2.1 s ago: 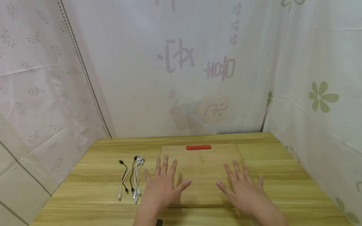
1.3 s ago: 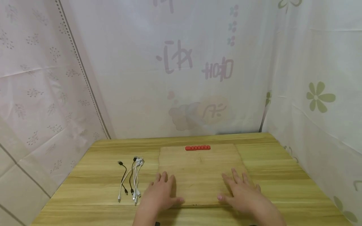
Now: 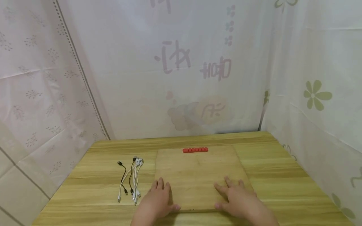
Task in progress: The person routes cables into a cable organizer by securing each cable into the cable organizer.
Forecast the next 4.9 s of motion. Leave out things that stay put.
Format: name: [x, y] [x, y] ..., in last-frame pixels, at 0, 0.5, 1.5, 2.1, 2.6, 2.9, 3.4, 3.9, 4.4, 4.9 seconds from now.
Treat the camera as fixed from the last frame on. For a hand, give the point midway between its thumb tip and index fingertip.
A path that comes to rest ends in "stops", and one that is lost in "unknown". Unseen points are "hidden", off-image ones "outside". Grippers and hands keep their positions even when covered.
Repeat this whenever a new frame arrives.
wooden board with red cable organizer: [199, 177] [199, 178] [205, 173] stops
short white USB cable: [136, 180] [136, 180] hidden [137, 180] [137, 180] [136, 180] [141, 177] [147, 172] [156, 168] [171, 163]
left hand: [181, 195] [181, 195] [153, 174] [149, 162] [148, 162] [147, 163] [150, 161] [153, 159] [161, 152] [174, 146]
right hand: [220, 194] [220, 195] [184, 203] [157, 197] [143, 203] [143, 207] [144, 205] [151, 200] [164, 193] [181, 190]

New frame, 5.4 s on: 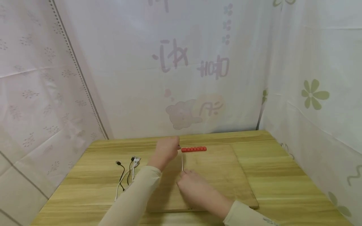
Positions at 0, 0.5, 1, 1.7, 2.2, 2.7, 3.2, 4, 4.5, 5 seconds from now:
left hand: [184, 148] [190, 148] [191, 148] [191, 146] [191, 144] [190, 146] [185, 150] [162, 151] [149, 156] [145, 161]
right hand: [191, 189] [194, 184] [196, 187] [197, 186] [196, 183] [196, 184] [194, 186] [178, 188] [160, 196] [144, 197]

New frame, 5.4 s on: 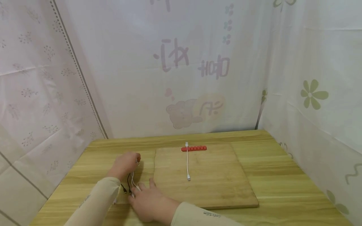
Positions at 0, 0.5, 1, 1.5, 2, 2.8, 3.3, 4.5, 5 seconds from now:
short white USB cable: [132, 177] [133, 176] [134, 176] [134, 175] [139, 172] [146, 171] [157, 166] [181, 161] [188, 161]
left hand: [145, 162] [138, 162] [141, 163] [139, 164] [142, 161] [145, 157] [158, 155] [184, 150] [190, 148]
right hand: [137, 205] [139, 205] [145, 206] [147, 207] [147, 208] [155, 205] [168, 201] [190, 196] [197, 194]

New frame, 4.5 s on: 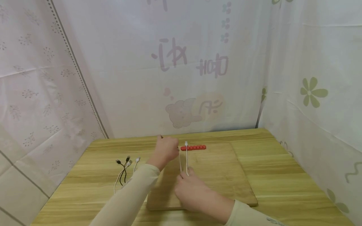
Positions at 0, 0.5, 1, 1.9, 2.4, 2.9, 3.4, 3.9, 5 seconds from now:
short white USB cable: [180, 161] [187, 160] [189, 160] [190, 159] stops
left hand: [183, 150] [189, 147] [193, 147] stops
right hand: [189, 195] [196, 193] [200, 192] [199, 184] [199, 182] [199, 180] stops

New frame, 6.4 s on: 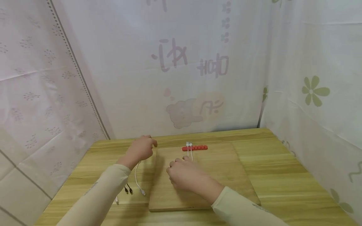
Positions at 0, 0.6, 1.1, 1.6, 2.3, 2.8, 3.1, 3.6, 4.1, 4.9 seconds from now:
short white USB cable: [136, 176] [136, 176] [134, 177] [135, 177] [137, 176] [137, 176] [137, 173] [149, 168] [167, 161] [196, 156]
left hand: [160, 148] [148, 157] [148, 159] [145, 164] [145, 160] [141, 158] [146, 156] [157, 151] [172, 143] [197, 140]
right hand: [179, 178] [155, 195] [149, 202] [149, 206] [149, 203] [151, 199] [151, 194] [162, 186] [181, 182] [203, 179]

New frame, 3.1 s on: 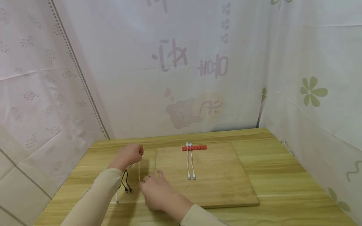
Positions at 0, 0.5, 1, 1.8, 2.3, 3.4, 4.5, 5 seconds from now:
short white USB cable: [139, 171] [151, 167] [169, 159] [198, 153] stops
left hand: [146, 155] [157, 150] [172, 143] [197, 139] [201, 140] [198, 144] stops
right hand: [151, 193] [162, 185] [181, 182] [203, 178] stops

